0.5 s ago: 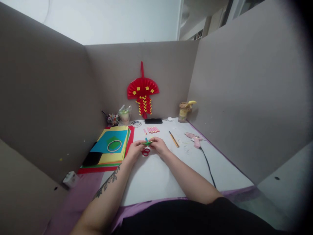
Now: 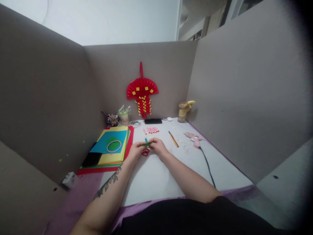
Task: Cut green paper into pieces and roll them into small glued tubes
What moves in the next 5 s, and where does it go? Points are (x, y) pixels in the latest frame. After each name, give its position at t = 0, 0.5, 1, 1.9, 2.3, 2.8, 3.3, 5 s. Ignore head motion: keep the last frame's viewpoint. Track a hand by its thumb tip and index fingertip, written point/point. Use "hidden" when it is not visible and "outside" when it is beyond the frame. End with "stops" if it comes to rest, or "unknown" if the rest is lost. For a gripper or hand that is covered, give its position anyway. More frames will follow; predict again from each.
green paper piece: (146, 144) (143, 143) (142, 142) (144, 141) (146, 137) (146, 138) (146, 139) (145, 141)
left hand: (147, 146)/(147, 144) (145, 146)/(145, 143) (144, 146)/(142, 144) (143, 143)/(141, 141) (146, 143)/(146, 140) (145, 142)/(145, 142) (145, 143)/(142, 140) unknown
right hand: (150, 145)/(149, 143) (149, 145)/(148, 141) (147, 146)/(145, 146) (148, 142)/(149, 141) (150, 139)/(150, 139) (150, 139)/(150, 140) (149, 140)/(151, 137) (148, 143)/(148, 141)

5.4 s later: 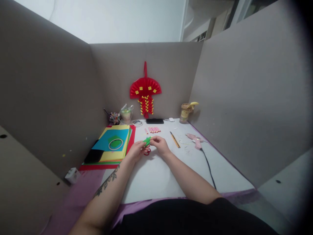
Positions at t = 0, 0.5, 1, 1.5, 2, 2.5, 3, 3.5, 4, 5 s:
left hand: (148, 142)/(148, 144) (150, 143)/(150, 144) (149, 143)/(147, 142) (148, 143)/(148, 141) (147, 142)/(147, 141) (149, 144)/(148, 140) (146, 140)/(144, 138) (146, 141)/(145, 140) (149, 145)/(149, 147) (147, 143)/(150, 143)
right hand: (150, 142)/(151, 140) (151, 140)/(154, 139) (151, 141)/(153, 140) (152, 139)/(152, 140) (150, 142)/(150, 139) (151, 140)/(154, 140) (148, 144)/(149, 143) (146, 147)/(147, 144) (147, 153)/(145, 142) (147, 154)/(145, 139)

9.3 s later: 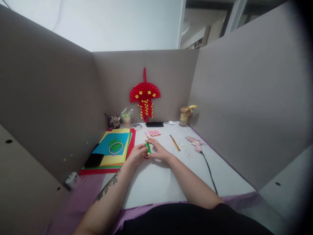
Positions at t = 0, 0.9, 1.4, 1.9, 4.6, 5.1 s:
pink hot glue gun: (196, 142) (196, 142) (195, 141) (197, 136) (159, 150) (159, 150)
right hand: (149, 157)/(146, 141) (150, 152)/(150, 136) (195, 147)/(198, 144) (195, 142)/(196, 142) (159, 156)/(156, 149) (159, 156)/(156, 150)

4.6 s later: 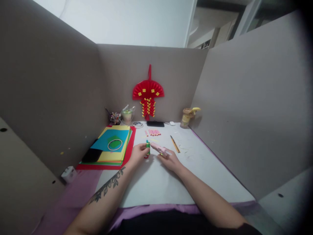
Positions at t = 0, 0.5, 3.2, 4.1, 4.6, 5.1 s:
pink hot glue gun: (160, 150) (159, 150) (199, 149) (202, 148) stops
right hand: (159, 156)/(156, 148) (159, 157)/(155, 150) (203, 151)/(202, 149) (155, 155)/(151, 145) stops

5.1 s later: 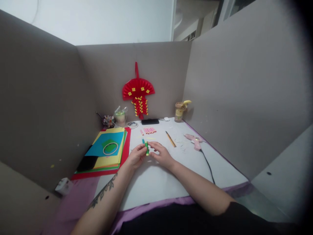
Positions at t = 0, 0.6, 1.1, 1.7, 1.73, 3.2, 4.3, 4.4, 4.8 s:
green paper piece: (147, 149) (148, 150) (150, 153) (149, 157) (149, 157) (151, 146) stops
left hand: (147, 148)/(148, 145) (149, 150)/(150, 147) (152, 153)/(154, 150) (151, 158)/(153, 157) (151, 158)/(153, 157) (149, 150)/(148, 144) (149, 150)/(148, 147) stops
right hand: (150, 153)/(147, 143) (151, 152)/(149, 144) (153, 148)/(153, 146) (152, 151)/(151, 148) (152, 152)/(150, 149) (154, 148)/(156, 146) stops

